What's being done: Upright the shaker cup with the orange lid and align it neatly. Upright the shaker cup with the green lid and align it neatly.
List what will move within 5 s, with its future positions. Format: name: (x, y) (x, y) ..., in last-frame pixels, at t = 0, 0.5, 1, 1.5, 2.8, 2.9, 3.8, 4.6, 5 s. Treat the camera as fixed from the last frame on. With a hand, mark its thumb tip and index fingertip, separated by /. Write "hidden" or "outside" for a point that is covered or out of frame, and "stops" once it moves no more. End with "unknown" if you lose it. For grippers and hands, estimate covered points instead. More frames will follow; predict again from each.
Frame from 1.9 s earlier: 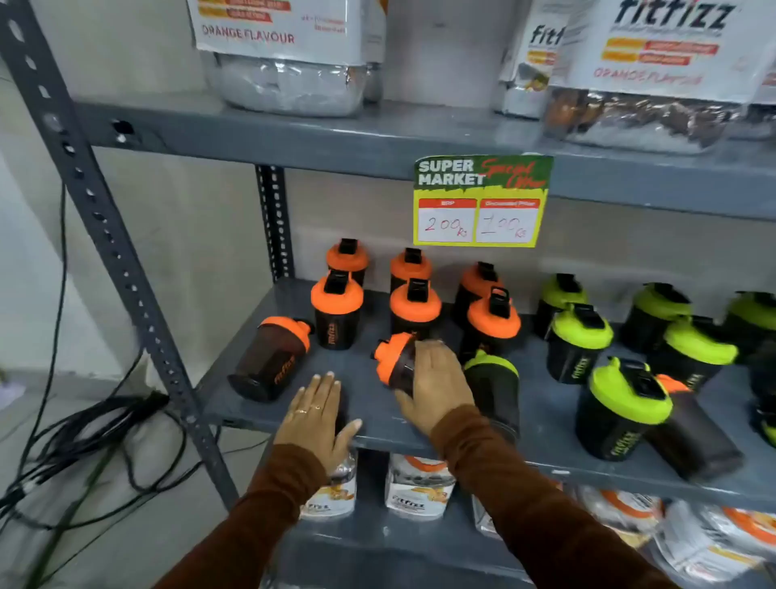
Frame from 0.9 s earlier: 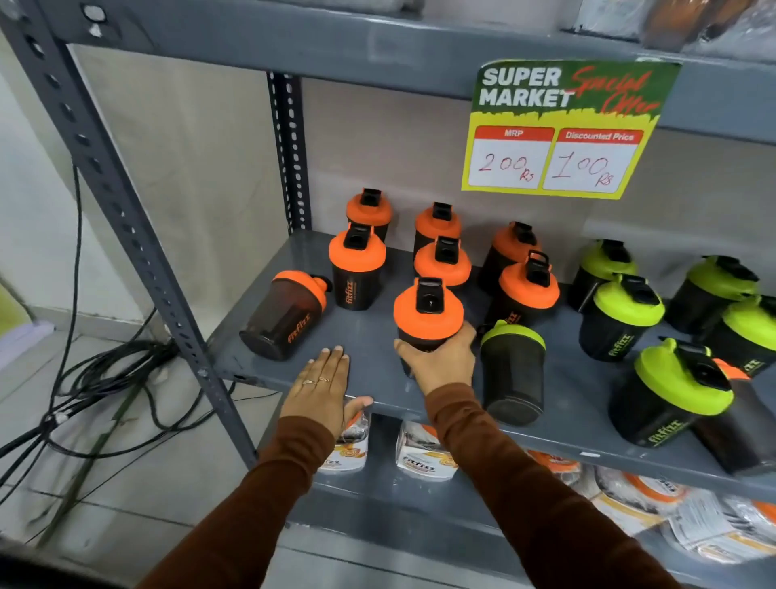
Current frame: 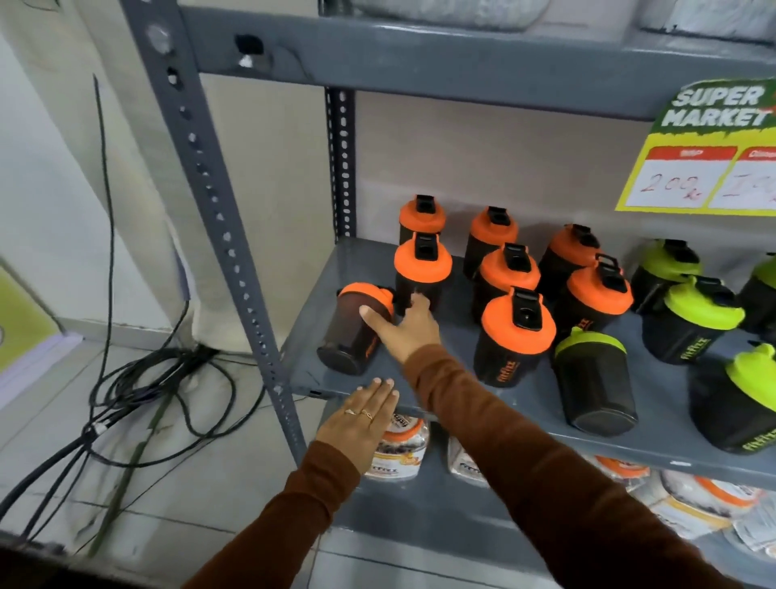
black shaker cup with orange lid: (356, 328) (361, 305) (423, 321) (410, 327) stops
black shaker cup with green lid: (594, 380) (594, 380) (594, 380) (594, 380) outside outside outside outside outside
left hand: (366, 445)/(389, 398) (374, 465)/(389, 400) (385, 434)/(390, 397) (442, 448)/(436, 421) (648, 447)/(590, 433) (684, 453)/(613, 435) (699, 446)/(617, 434) (723, 455)/(625, 428) (728, 468)/(634, 408)
right hand: (361, 309)/(411, 293) (334, 304)/(383, 282) (379, 335)/(448, 311) (507, 376)/(525, 377) outside outside outside outside outside

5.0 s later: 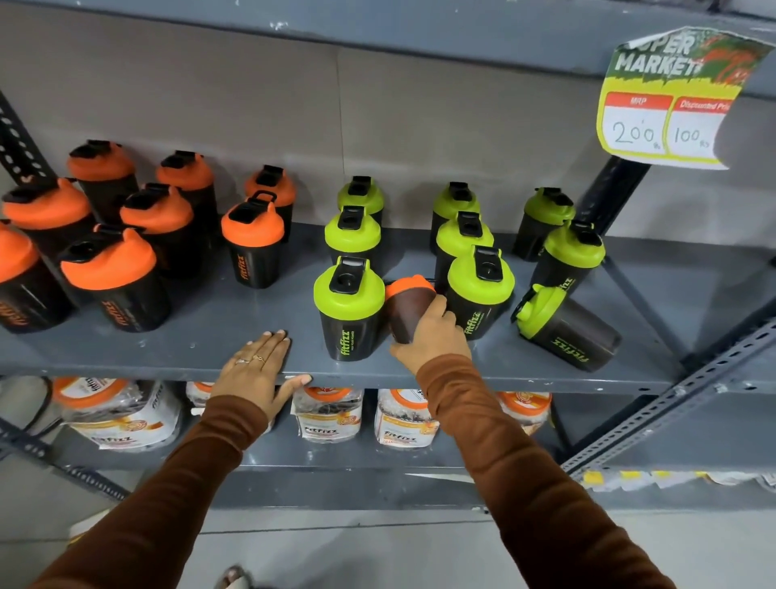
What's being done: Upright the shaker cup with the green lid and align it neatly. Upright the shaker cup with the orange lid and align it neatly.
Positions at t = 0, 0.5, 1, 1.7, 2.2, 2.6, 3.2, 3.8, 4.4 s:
black shaker cup with green lid: (478, 293) (478, 293) (478, 293) (478, 293) (478, 293) (478, 293) (478, 293) (481, 300) (483, 311)
black shaker cup with orange lid: (411, 310) (439, 345) (260, 266) (245, 298) stops
black shaker cup with green lid: (567, 328) (567, 328) (567, 328) (567, 328) (567, 328) (553, 321) (584, 312) (585, 313) (594, 319)
left hand: (309, 373)/(282, 334) (303, 369)/(288, 329) (217, 358)/(214, 375) (228, 380)/(228, 362) (418, 407)/(420, 376) (454, 366)/(412, 367) (479, 338)/(429, 307) (493, 339)/(455, 310) (498, 351)/(453, 319)
right hand: (392, 344)/(443, 296) (402, 364)/(462, 341) (223, 315)/(275, 252) (272, 366)/(292, 319) (505, 332)/(528, 323) (544, 354)/(571, 307) (560, 334)/(619, 301) (564, 343)/(609, 315) (571, 351)/(609, 327)

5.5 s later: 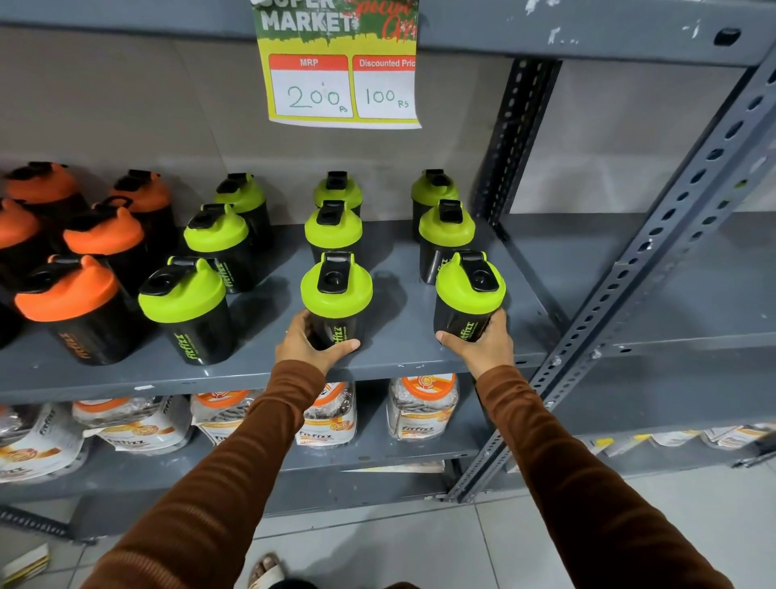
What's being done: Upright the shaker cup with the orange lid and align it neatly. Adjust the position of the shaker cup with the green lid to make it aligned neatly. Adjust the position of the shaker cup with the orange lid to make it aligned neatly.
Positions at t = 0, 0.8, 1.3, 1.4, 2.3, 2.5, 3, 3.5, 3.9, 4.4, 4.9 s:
black shaker cup with green lid: (189, 311) (189, 311) (189, 311) (189, 311) (196, 309) (204, 308) (205, 311) (210, 312) (214, 313) (198, 312) (198, 312)
left hand: (359, 341)/(322, 313) (358, 343)/(321, 314) (363, 355)/(317, 305) (362, 358)/(316, 302) (120, 340)/(47, 311) (123, 344)/(73, 307) (113, 371)/(88, 331) (114, 371)/(90, 333) (115, 369)/(92, 331) (17, 374)/(18, 342) outside
right hand: (439, 333)/(476, 309) (438, 334)/(473, 312) (433, 350)/(481, 307) (433, 357)/(489, 319) (161, 355)/(239, 303) (176, 352)/(236, 309) (176, 351)/(232, 309) (179, 355)/(232, 312) (181, 357)/(232, 314) (53, 377)/(83, 344) outside/(13, 306)

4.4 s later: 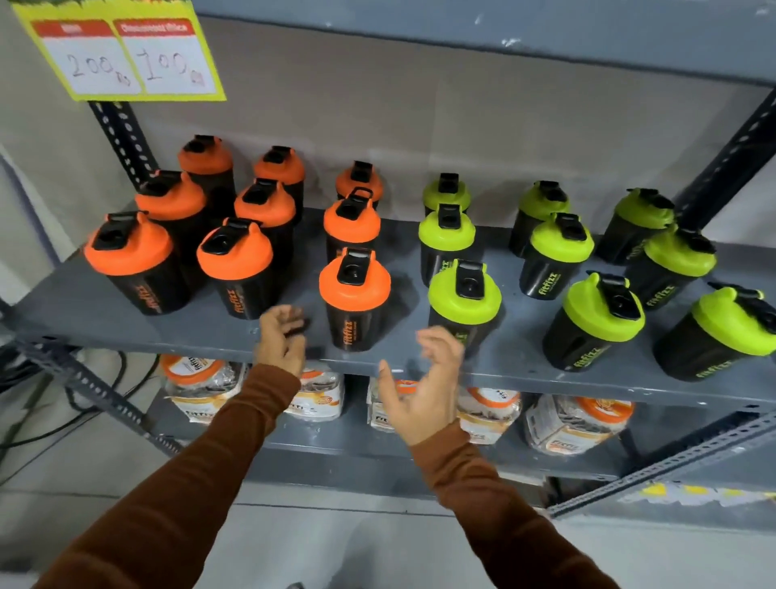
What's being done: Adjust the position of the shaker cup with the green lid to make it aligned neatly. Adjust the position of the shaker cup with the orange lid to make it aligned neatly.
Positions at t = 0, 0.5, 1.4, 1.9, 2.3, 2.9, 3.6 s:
black shaker cup with orange lid: (240, 268) (240, 268) (241, 284) (239, 291) stops
black shaker cup with orange lid: (139, 264) (139, 264) (147, 277) (140, 282) stops
left hand: (295, 341)/(293, 313) (170, 307)/(98, 278) (156, 326)/(149, 289) (150, 332)/(146, 291) (155, 331)/(147, 289) (153, 328)/(146, 292) (152, 335)/(147, 294)
right hand: (386, 358)/(415, 332) (226, 323)/(285, 279) (223, 325)/(275, 291) (220, 340)/(273, 298) (231, 342)/(275, 302) (232, 339)/(271, 310) (228, 343)/(271, 307)

